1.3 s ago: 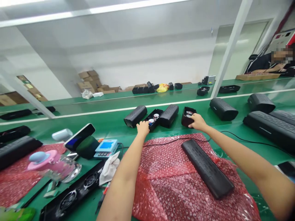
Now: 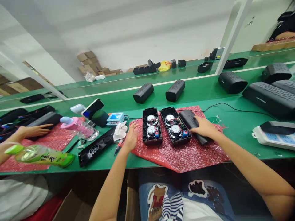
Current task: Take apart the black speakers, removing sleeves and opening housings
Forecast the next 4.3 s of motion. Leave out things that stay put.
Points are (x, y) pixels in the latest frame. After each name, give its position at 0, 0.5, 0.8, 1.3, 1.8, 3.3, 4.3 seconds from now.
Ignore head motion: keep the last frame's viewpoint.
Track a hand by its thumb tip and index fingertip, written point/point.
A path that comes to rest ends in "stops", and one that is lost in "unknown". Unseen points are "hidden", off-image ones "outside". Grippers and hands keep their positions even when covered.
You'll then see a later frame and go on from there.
black patterned speaker cover: (195, 126) (199, 113) (186, 108) (197, 118) (197, 119) (197, 119) (195, 122)
red bubble wrap sheet: (173, 142) (170, 150) (167, 152) (166, 149) stops
left hand: (137, 132)/(138, 125) (125, 174)/(126, 175) (119, 175)/(124, 172) (145, 136)/(148, 137) (161, 123)/(156, 123) (146, 122)/(144, 122) (140, 120)/(145, 123)
right hand: (191, 129)/(194, 117) (204, 105)/(191, 110) (191, 105)/(182, 107) (192, 120)/(196, 107) (178, 121)/(178, 120) (153, 125)/(155, 121) (185, 121)/(190, 110)

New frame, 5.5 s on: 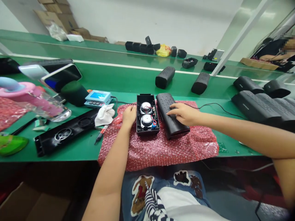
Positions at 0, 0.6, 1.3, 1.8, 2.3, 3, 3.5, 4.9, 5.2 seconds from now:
right hand: (174, 115)/(166, 114) (167, 123)/(168, 104) (166, 121)/(167, 104) (166, 121)/(167, 105) stops

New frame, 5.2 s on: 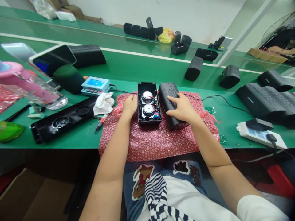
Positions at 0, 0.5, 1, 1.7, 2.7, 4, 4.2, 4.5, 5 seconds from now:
left hand: (134, 96)/(138, 101) (134, 96)/(138, 101) (135, 96)/(138, 101) (136, 96)/(138, 101) (136, 96)/(138, 100) (135, 95)/(138, 100) (135, 96)/(138, 100) (131, 95)/(134, 98) (126, 173)/(127, 166)
right hand: (168, 112)/(168, 97) (167, 113)/(168, 97) (167, 113)/(168, 97) (168, 112)/(168, 97) (169, 112)/(168, 97) (165, 110)/(168, 96) (169, 83)/(174, 67) (161, 100)/(165, 88) (141, 125)/(129, 116)

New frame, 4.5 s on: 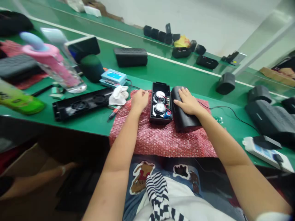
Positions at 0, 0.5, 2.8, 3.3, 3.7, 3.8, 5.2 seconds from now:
black speaker housing with two drivers: (161, 104) (161, 104) (161, 104) (157, 109) (158, 110) (157, 109) (159, 107)
black patterned speaker cover: hidden hidden (102, 141) (171, 93) (162, 100) hidden (162, 99)
left hand: (146, 92)/(147, 95) (127, 166)/(128, 159) (67, 138)/(91, 134) (151, 92)/(154, 92) (147, 98)/(157, 95) (149, 99)/(157, 96) (149, 100)/(156, 97)
right hand: (173, 101)/(178, 90) (152, 120)/(143, 110) (117, 152)/(101, 140) (163, 84)/(169, 81) (150, 95)/(162, 80) unknown

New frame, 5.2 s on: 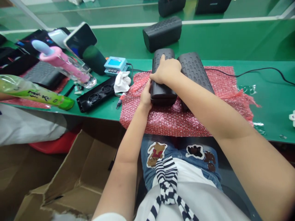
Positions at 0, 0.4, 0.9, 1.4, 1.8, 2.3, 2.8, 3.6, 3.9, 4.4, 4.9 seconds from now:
black speaker housing with two drivers: (164, 87) (163, 87) (163, 87) (166, 87) (166, 83) (154, 73) (152, 68) (157, 67) stops
black speaker housing with two drivers: (196, 83) (196, 83) (196, 83) (196, 83) (198, 84) (186, 78) (179, 75) (181, 75) stops
black patterned speaker cover: (196, 77) (196, 77) (196, 77) (196, 77) (197, 78) (181, 77) (167, 76) (171, 75) stops
black patterned speaker cover: (164, 77) (163, 77) (162, 76) (163, 78) (162, 78) (139, 77) (136, 77) (137, 75) stops
right hand: (150, 78)/(162, 57) (149, 78)/(160, 59) (149, 76)/(157, 60) (166, 57)/(169, 53) (200, 68)/(200, 65) (169, 76)/(176, 66) (173, 80)/(179, 67) stops

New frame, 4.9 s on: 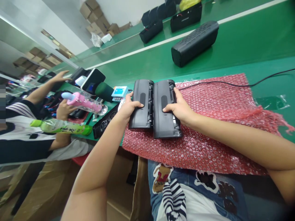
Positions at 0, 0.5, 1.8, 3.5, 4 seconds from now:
black speaker housing with two drivers: (142, 104) (142, 105) (141, 105) hidden (178, 99)
black speaker housing with two drivers: (166, 109) (166, 109) (165, 107) (213, 102) (214, 103)
black patterned speaker cover: (156, 109) (156, 109) (156, 106) (228, 96) (229, 96)
black patterned speaker cover: (133, 104) (133, 104) (133, 104) hidden (188, 95)
left hand: (142, 106)/(135, 93) (142, 106)/(134, 92) (141, 99)/(134, 92) unknown
right hand: (164, 109)/(174, 88) (164, 109)/(174, 87) (155, 140)/(149, 130) (219, 88)/(214, 73) (222, 89)/(216, 73)

